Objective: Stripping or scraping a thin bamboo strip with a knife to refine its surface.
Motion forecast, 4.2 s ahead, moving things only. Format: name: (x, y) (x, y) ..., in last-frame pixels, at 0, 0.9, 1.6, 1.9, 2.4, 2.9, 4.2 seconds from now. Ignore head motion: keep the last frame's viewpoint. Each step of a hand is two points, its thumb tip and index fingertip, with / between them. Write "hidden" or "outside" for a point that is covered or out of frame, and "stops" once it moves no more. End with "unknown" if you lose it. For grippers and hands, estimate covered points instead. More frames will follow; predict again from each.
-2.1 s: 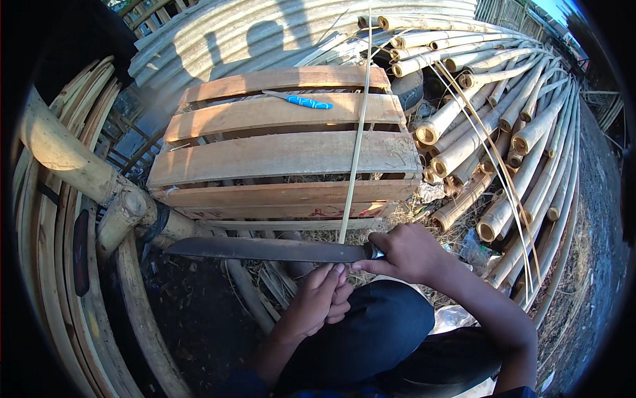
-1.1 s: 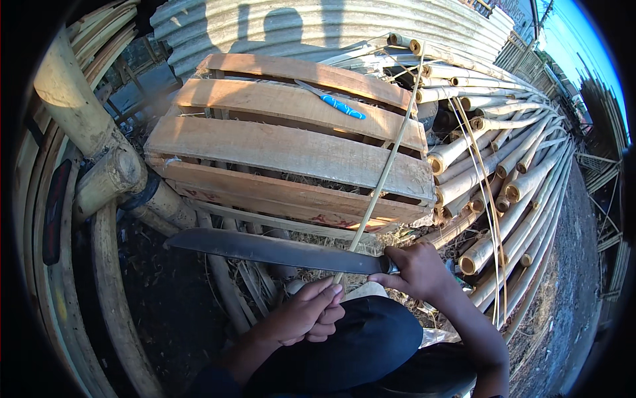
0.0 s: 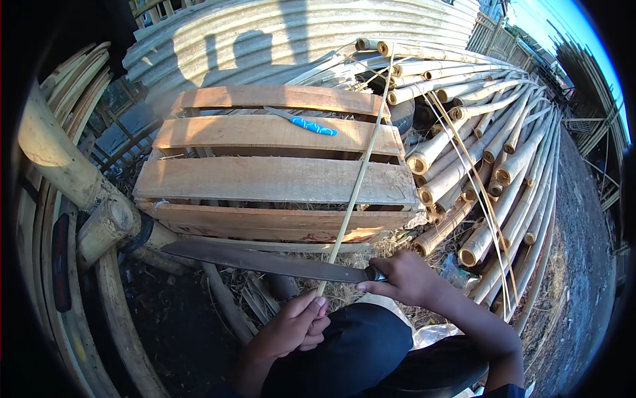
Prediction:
long-bladed machete knife: (278, 264) (324, 190) (298, 215) (273, 270) (304, 215) (282, 238) (269, 248)
thin bamboo strip: (362, 174) (360, 190) (351, 181) (352, 186) (348, 198) (341, 205) (341, 189)
left hand: (322, 301)/(322, 315) (309, 311)/(308, 326) (323, 302)/(327, 316) (313, 304)/(317, 318) (301, 321)/(302, 333) (297, 329)/(296, 344) (301, 310)/(308, 296)
right hand: (359, 287)/(388, 278) (376, 247)/(397, 262) (354, 265)/(379, 263) (354, 283)/(377, 275) (363, 266)/(385, 264) (353, 277)/(374, 265) (342, 281)/(367, 270)

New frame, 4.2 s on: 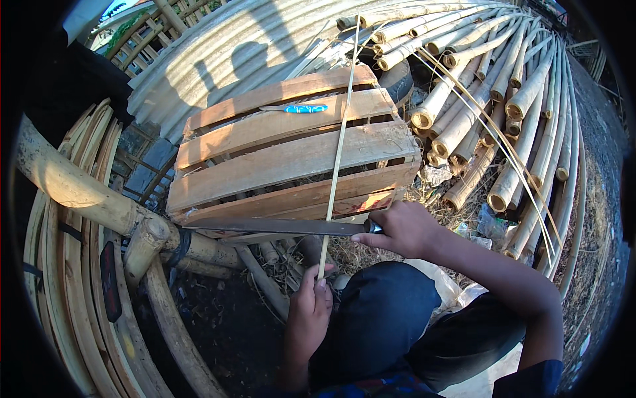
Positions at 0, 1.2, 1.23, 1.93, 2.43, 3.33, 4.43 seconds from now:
long-bladed machete knife: (286, 227) (337, 153) (339, 148) (337, 153) (342, 167) (298, 243) (323, 182)
thin bamboo strip: (338, 159) (346, 174) (345, 176) (348, 179) (345, 178) (351, 177) (344, 199)
left hand: (323, 279)/(330, 265) (317, 300)/(333, 287) (316, 302)/(332, 289) (308, 313)/(328, 293) (296, 303)/(317, 288) (304, 291)/(326, 268) (298, 302)/(323, 280)
right hand: (356, 244)/(385, 231) (389, 194)/(410, 205) (387, 200)/(409, 209) (386, 206)/(412, 211) (395, 199)/(422, 212) (369, 245)/(397, 232) (386, 216)/(407, 219)

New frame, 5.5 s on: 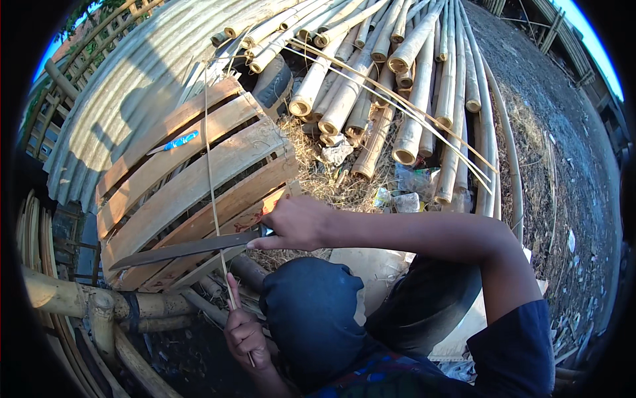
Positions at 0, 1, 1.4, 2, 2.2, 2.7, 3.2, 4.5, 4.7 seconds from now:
long-bladed machete knife: (194, 247) (209, 178) (203, 187) (193, 247) (198, 275) (195, 230) (215, 278) (197, 270) (196, 193)
thin bamboo strip: (213, 199) (212, 197) (218, 207) (215, 208) (211, 214) (221, 209) (224, 202) (221, 209) (225, 211)
left hand: (225, 311)/(235, 278) (230, 325)/(236, 342) (233, 319)/(243, 288) (240, 318)/(247, 286) (238, 318)/(244, 286) (247, 321)/(252, 287) (244, 319)/(251, 287) (245, 299)/(242, 275) (252, 308)/(247, 284)
right hand: (255, 256)/(283, 233) (261, 204)/(291, 203) (260, 209)/(291, 208) (258, 247)/(283, 227) (260, 254)/(286, 228) (260, 233)/(290, 214) (278, 254)/(303, 226) (260, 249)/(288, 230) (260, 219)/(292, 212)

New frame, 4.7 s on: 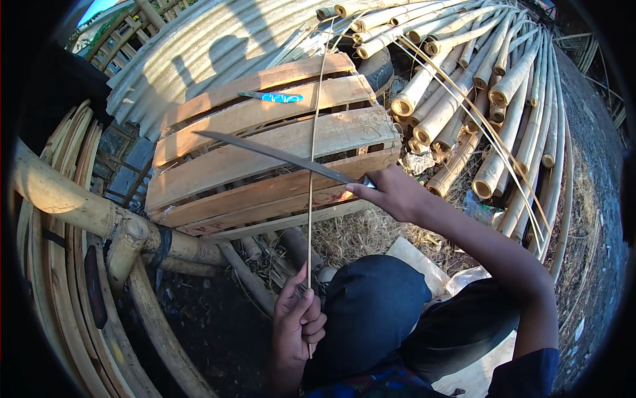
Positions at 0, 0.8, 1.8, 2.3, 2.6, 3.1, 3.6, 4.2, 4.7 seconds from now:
long-bladed machete knife: (284, 156) (276, 171) (278, 199) (262, 236) (267, 220) (277, 191) (265, 225) (281, 186) (270, 243)
thin bamboo strip: (311, 184) (312, 173) (306, 173) (312, 171) (314, 174) (312, 176) (316, 173) (317, 178) (321, 175)
left hand: (306, 289)/(307, 262) (291, 292)/(302, 264) (302, 285)/(310, 265) (298, 276)/(310, 254) (298, 280)/(308, 258) (290, 286)/(303, 263) (288, 291)/(305, 262) (285, 307)/(299, 280) (305, 293)/(311, 272)
right hand: (347, 204)/(374, 206) (341, 212)/(368, 209) (352, 218)/(380, 217) (344, 235)/(371, 221) (345, 222)/(372, 216) (349, 219)/(375, 212) (345, 223)/(368, 210) (355, 209)/(383, 210) (347, 234)/(375, 219)

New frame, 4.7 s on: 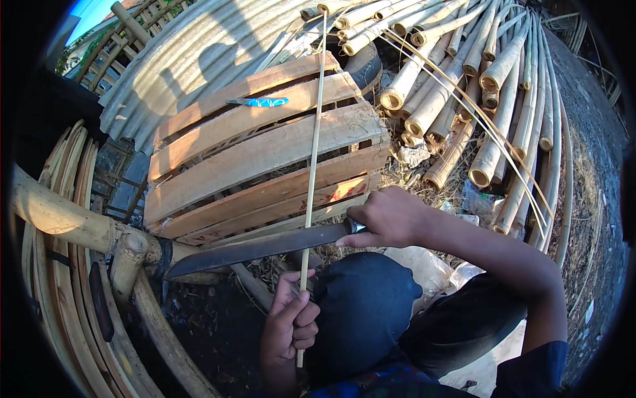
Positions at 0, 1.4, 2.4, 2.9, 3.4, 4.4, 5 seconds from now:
long-bladed machete knife: (266, 246) (258, 233) (285, 186) (286, 161) (302, 126) (301, 129) (327, 112)
left hand: (304, 294)/(309, 273) (298, 295)/(296, 279) (305, 312)/(302, 294) (299, 311)/(297, 298) (301, 307)/(301, 303) (296, 318)/(297, 311) (303, 305)/(299, 291)
right hand: (343, 232)/(372, 215) (331, 223)/(362, 211) (358, 192)/(388, 190) (354, 188)/(382, 188) (357, 169)/(381, 182) (351, 170)/(386, 181) (375, 149)/(406, 172)

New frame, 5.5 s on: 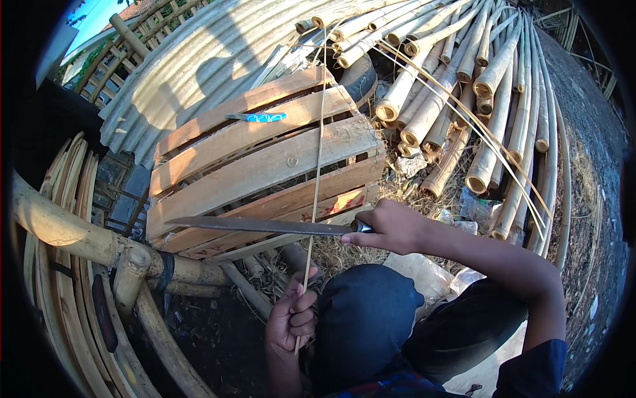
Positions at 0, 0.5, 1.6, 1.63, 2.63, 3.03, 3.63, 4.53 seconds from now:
long-bladed machete knife: (268, 226) (266, 237) (260, 252) (266, 234) (355, 83) (290, 174) (307, 153) (322, 149)
thin bamboo strip: (317, 179) (320, 176) (317, 182) (318, 183) (320, 179) (326, 169) (330, 179) (335, 185)
left hand: (295, 289)/(309, 269) (294, 291)/(310, 270) (290, 308)/(308, 285) (290, 313)/(308, 289) (293, 327)/(305, 306) (303, 286)/(308, 272) (308, 306)/(307, 296) (307, 317)/(305, 304)
right hand: (344, 243)/(372, 233) (341, 240)/(371, 229) (336, 249)/(363, 228) (338, 231)/(367, 216) (404, 129)/(424, 153) (365, 205)/(394, 207) (364, 180)/(399, 188) (383, 171)/(410, 173)

